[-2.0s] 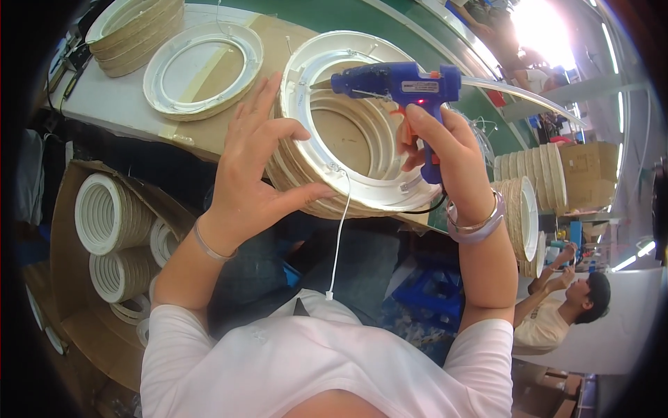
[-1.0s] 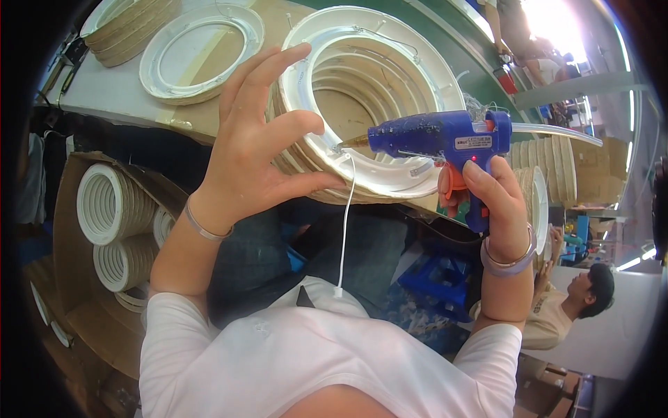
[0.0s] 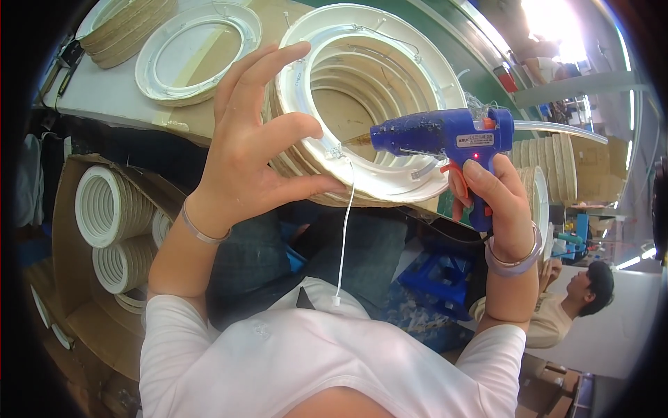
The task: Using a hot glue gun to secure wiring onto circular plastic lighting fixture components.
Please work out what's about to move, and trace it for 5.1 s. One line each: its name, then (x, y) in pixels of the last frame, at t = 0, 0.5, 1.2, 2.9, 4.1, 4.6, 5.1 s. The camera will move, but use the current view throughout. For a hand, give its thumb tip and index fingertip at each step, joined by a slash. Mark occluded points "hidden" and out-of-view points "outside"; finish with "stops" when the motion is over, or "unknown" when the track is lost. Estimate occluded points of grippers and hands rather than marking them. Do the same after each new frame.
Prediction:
blue hot glue gun: (457, 139) (502, 169) (503, 202) (519, 188) (521, 200) (515, 192) (513, 192)
white ring light fixture with twine rim: (369, 102) (374, 104) hidden (376, 104) outside (204, 36) (202, 38)
left hand: (332, 185)/(314, 133) (325, 169)/(308, 129) unknown
right hand: (470, 163)/(454, 163) (510, 201)/(493, 165) (504, 227)/(491, 203) (526, 214)/(513, 199) (526, 211)/(504, 201) (521, 204)/(499, 193) (518, 203)/(497, 189)

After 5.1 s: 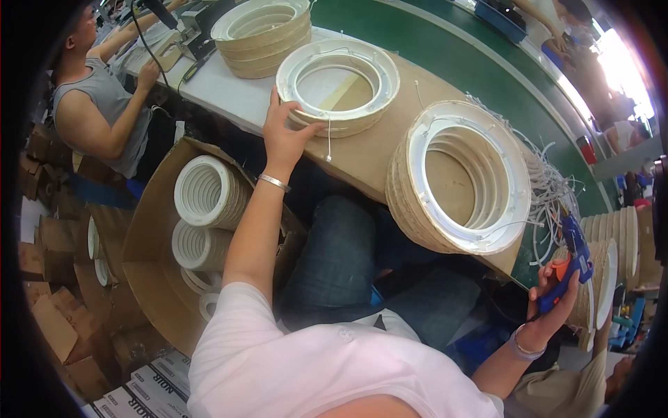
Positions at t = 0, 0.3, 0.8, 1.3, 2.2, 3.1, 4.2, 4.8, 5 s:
blue hot glue gun: (574, 258) (572, 256) (569, 259) (566, 253) (566, 256) (492, 150) (482, 146) (490, 153) (488, 152)
left hand: (322, 125)/(300, 109) (319, 126)/(298, 110) (323, 129)/(301, 110) (318, 132)/(302, 109) (317, 133)/(312, 116) (306, 127)/(301, 111) unknown
right hand: (577, 269)/(561, 256) (576, 269)/(560, 255) (570, 270)/(559, 254) (568, 265)/(554, 250) (568, 264)/(552, 251) (497, 166)/(483, 171) (485, 164)/(478, 180) (491, 170)/(487, 189) (490, 170)/(486, 186)

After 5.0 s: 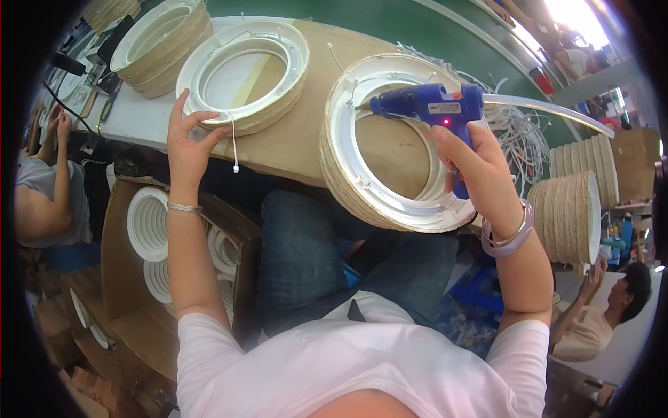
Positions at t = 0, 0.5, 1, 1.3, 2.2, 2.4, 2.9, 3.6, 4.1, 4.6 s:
blue hot glue gun: (434, 108) (479, 180) (468, 186) (472, 183) (510, 200) (530, 228) (511, 245) (512, 250) (514, 243) (553, 187)
left hand: (225, 130)/(215, 115) (219, 128)/(212, 111) (216, 127)/(210, 111) (216, 127)/(210, 111) (212, 125)/(207, 110) stops
right hand: (441, 130)/(439, 148) (490, 202)/(471, 181) (474, 214)/(461, 187) (475, 213)/(462, 193) (515, 228)/(505, 193) (529, 257)/(523, 227) (504, 275)/(513, 247) (506, 280)/(512, 255) (510, 274)/(516, 241) (556, 209)/(542, 201)

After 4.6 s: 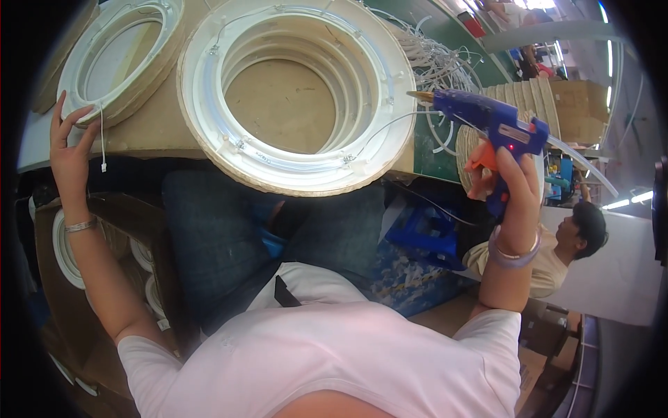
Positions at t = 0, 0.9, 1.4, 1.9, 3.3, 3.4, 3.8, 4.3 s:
blue hot glue gun: (497, 125) (476, 119) (482, 118) (482, 120) (444, 44) stops
right hand: (504, 151)/(484, 142) (479, 141)/(470, 149) (483, 139)/(478, 148) (484, 142)/(480, 146) (450, 58)/(434, 70) (448, 59)/(435, 76) (447, 62)/(438, 82) (449, 62)/(443, 83)

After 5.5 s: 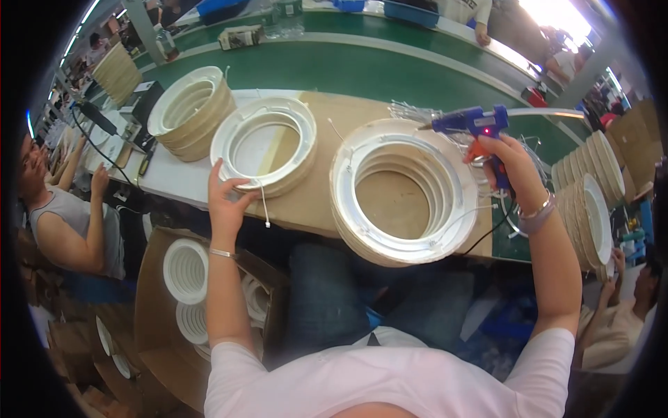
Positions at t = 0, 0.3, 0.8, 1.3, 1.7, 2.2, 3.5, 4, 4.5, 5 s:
blue hot glue gun: (475, 124) (463, 121) (442, 123) (440, 122) (444, 125) (443, 129) (521, 145) (536, 145) (530, 141) (545, 170)
right hand: (485, 137)/(473, 153) (473, 131)/(464, 147) (446, 133)/(446, 150) (442, 135)/(441, 148) (446, 136)/(452, 156) (446, 139)/(450, 156) (528, 153)/(508, 157) (540, 152)/(522, 158) (540, 149)/(522, 149) (555, 181)/(531, 172)

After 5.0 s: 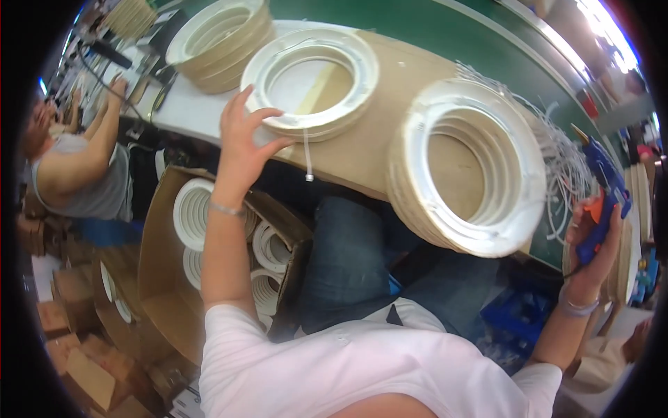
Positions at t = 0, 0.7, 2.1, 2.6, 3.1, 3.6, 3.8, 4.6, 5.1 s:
blue hot glue gun: (607, 192) (574, 233) hidden (559, 227) stops
white ring light fixture with twine rim: (472, 167) (472, 167) (472, 167) (472, 167) (454, 158) (356, 28) (311, 44) (313, 61) (315, 64)
left hand: (283, 143)/(275, 115) (408, 167)/(404, 140) (414, 166)/(404, 137) (391, 83)/(385, 76) (441, 71)/(434, 66) (245, 33)/(243, 38) (228, 65)/(226, 72) (245, 87)/(243, 95) (267, 105)/(271, 99)
right hand: (613, 207)/(594, 188) (574, 247)/(563, 231) unknown

